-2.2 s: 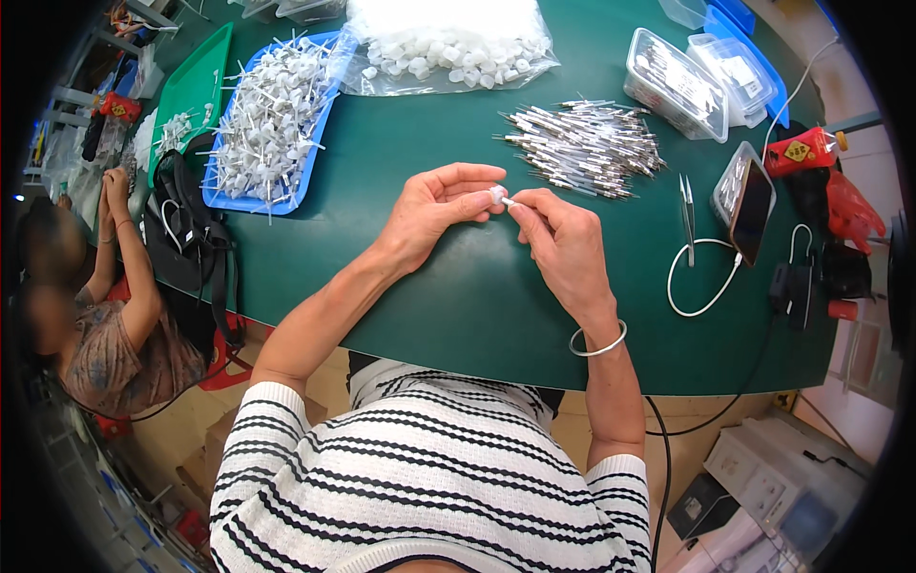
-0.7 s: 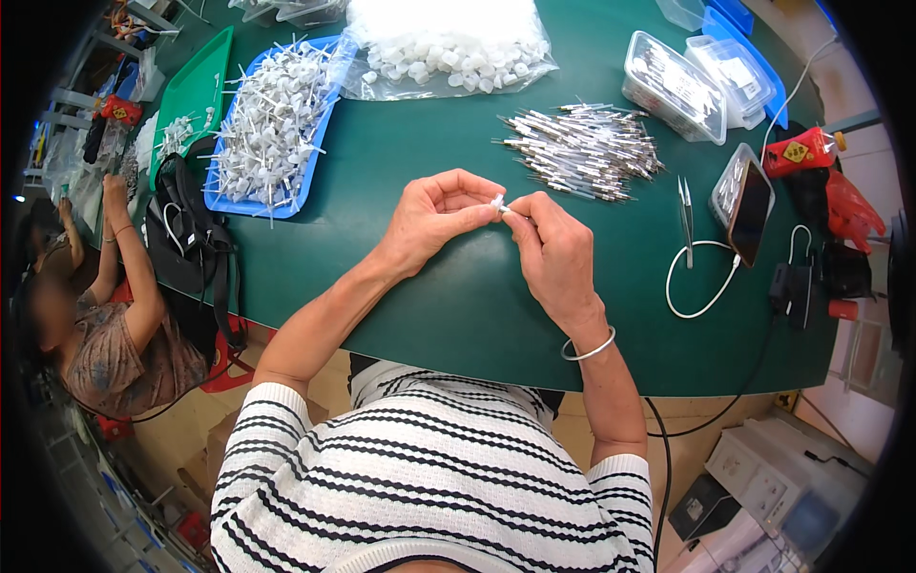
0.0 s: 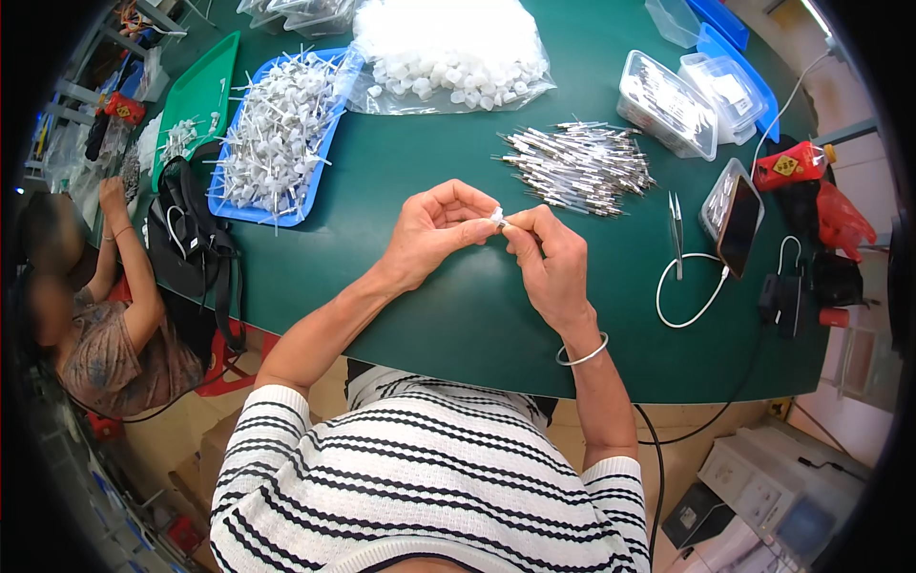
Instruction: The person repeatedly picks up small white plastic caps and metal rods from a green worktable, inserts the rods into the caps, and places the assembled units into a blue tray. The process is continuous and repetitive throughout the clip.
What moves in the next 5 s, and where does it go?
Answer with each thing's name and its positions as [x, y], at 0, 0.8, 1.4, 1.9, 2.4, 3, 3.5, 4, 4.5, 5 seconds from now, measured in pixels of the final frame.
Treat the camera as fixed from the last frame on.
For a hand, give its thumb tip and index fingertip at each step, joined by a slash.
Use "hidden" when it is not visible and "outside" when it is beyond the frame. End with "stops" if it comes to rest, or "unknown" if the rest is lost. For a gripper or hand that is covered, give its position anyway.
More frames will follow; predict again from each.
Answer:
small white plastic cap: [497, 216] [499, 218] [506, 217] [502, 232] [483, 253] [234, 147] hidden hidden hidden hidden
small white plastic cap: hidden hidden hidden hidden hidden hidden hidden [429, 106] [495, 200] [489, 203]
thin metal rod: hidden hidden hidden hidden hidden hidden [575, 192] [559, 193] [529, 199] [540, 202]
left hand: [489, 224]/[490, 207] [491, 228]/[493, 214] [494, 232]/[493, 211] [493, 227]/[489, 220] [482, 248]/[480, 246] [246, 136]/[241, 128] [421, 95]/[420, 88] [421, 108]/[425, 98] [483, 199]/[493, 194] [476, 201]/[490, 188]
right hand: [508, 225]/[513, 229] [502, 229]/[511, 230] [515, 226]/[507, 221] [509, 237]/[503, 232] [497, 254]/[489, 254] [540, 188]/[544, 184] [555, 190]/[560, 185] [549, 197]/[545, 182] [529, 204]/[516, 193] [527, 207]/[527, 194]

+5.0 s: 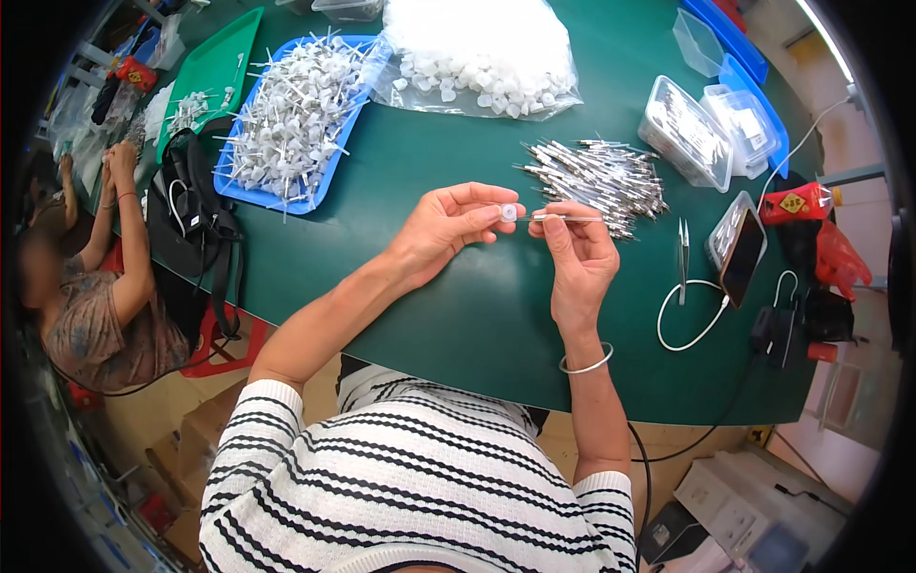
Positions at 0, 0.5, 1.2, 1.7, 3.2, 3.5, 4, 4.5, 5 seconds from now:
small white plastic cap: [508, 212] [509, 219] [506, 218] [510, 226] [510, 230] stops
thin metal rod: [561, 218] [560, 219] [566, 228] [562, 227] [554, 232] [550, 232] stops
left hand: [497, 209]/[510, 197] [503, 214]/[514, 210] [496, 211]/[512, 208] [497, 215]/[516, 215] [502, 219]/[517, 222] stops
right hand: [548, 221]/[549, 208] [553, 222]/[550, 210] [553, 226]/[559, 218] [544, 226]/[551, 222] [532, 229]/[540, 227] stops

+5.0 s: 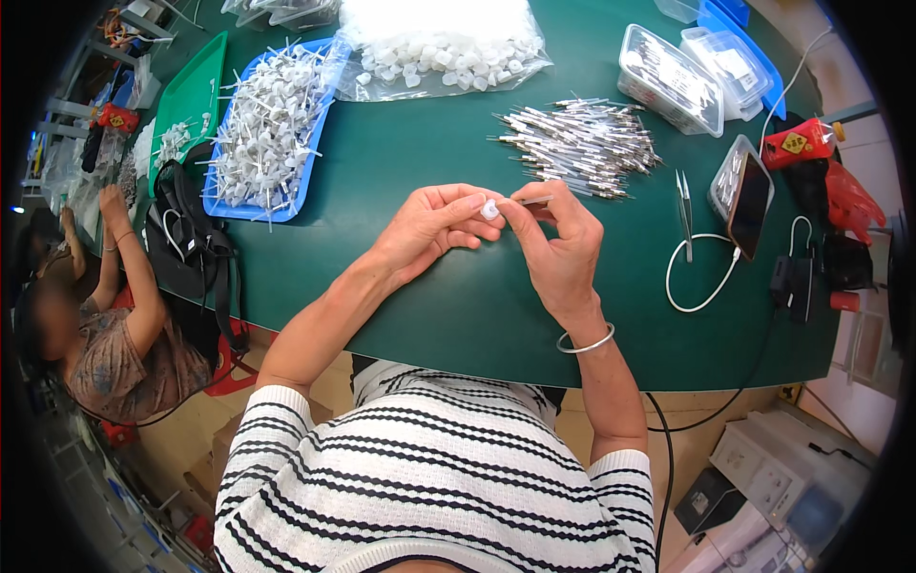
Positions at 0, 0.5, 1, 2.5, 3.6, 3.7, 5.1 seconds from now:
small white plastic cap: [490, 209] [489, 211] [487, 212] [492, 206] [502, 211] [500, 211] [503, 248]
thin metal rod: [524, 201] [523, 203] [521, 204] [501, 210] hidden hidden hidden
left hand: [479, 196]/[497, 201] [479, 197]/[496, 199] [478, 199]/[495, 198] [482, 211]/[486, 198] [485, 219]/[490, 204] [484, 218]/[490, 205] [492, 252]/[490, 234]

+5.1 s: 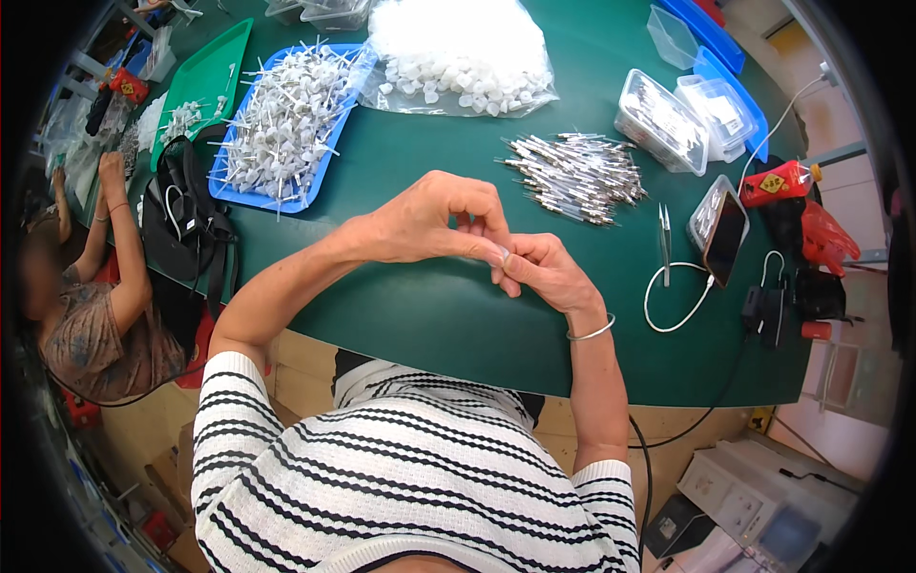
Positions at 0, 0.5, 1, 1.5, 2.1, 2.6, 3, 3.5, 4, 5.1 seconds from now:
small white plastic cap: [505, 258] [462, 228] hidden hidden hidden hidden hidden hidden hidden hidden
thin metal rod: hidden hidden hidden hidden [558, 198] [545, 199] [539, 202] [549, 203] [543, 209] [535, 214]
left hand: [497, 259]/[496, 244] [472, 213]/[452, 222] [292, 102]/[284, 109] [326, 86]/[320, 82] [429, 95]/[426, 87] [488, 188]/[500, 188] [491, 202]/[500, 199] stops
right hand: [501, 258]/[497, 279] [552, 213]/[551, 207] [561, 212]/[566, 206] [572, 197]/[576, 193] [564, 202]/[555, 189] [551, 200]/[540, 188] [550, 202]/[539, 196] [554, 204]/[546, 196] [540, 211]/[538, 199] [529, 216]/[529, 206]

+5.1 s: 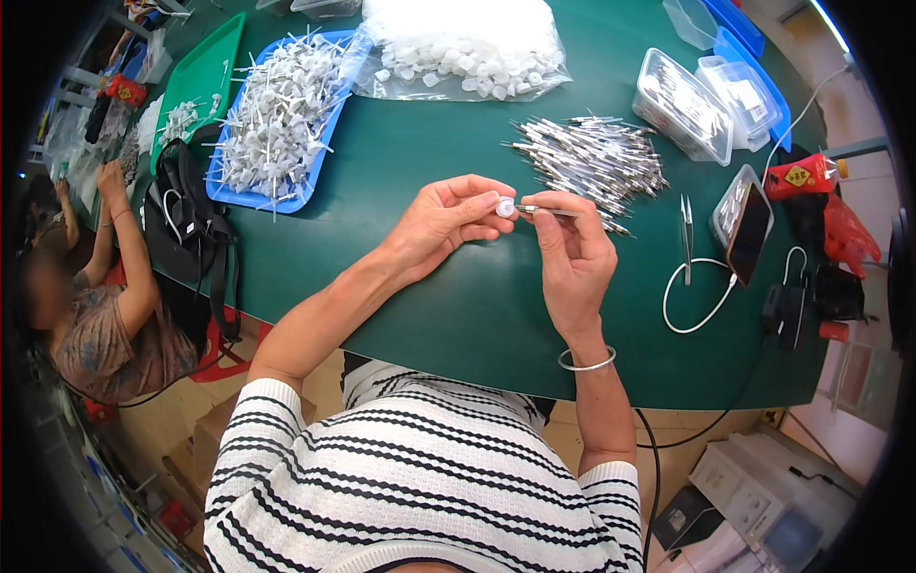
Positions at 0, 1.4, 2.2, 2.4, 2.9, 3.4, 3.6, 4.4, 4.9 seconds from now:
thin metal rod: [545, 211] [541, 213] [538, 215] [538, 215] [538, 215] [538, 217] [537, 217] [532, 218] [528, 220]

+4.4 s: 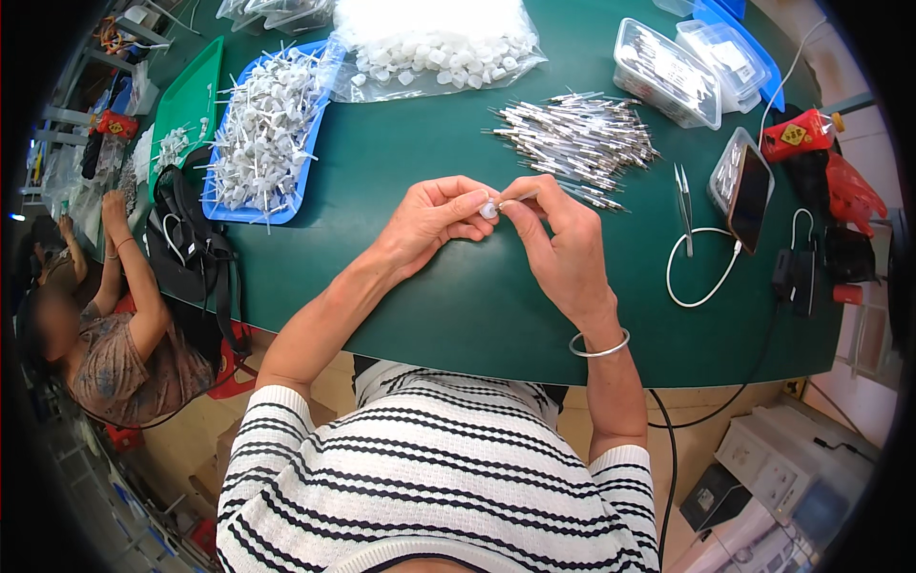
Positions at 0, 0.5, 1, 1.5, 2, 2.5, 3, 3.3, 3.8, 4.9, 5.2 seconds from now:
left hand: [481, 190]/[493, 200] [482, 194]/[492, 203] [485, 198]/[493, 206] [487, 198]/[493, 207] [485, 197]/[493, 207] [485, 198]/[491, 207] [483, 196]/[488, 207] [480, 194]/[489, 202] [471, 187]/[483, 186] [480, 213]/[489, 191] [480, 211]/[485, 192]

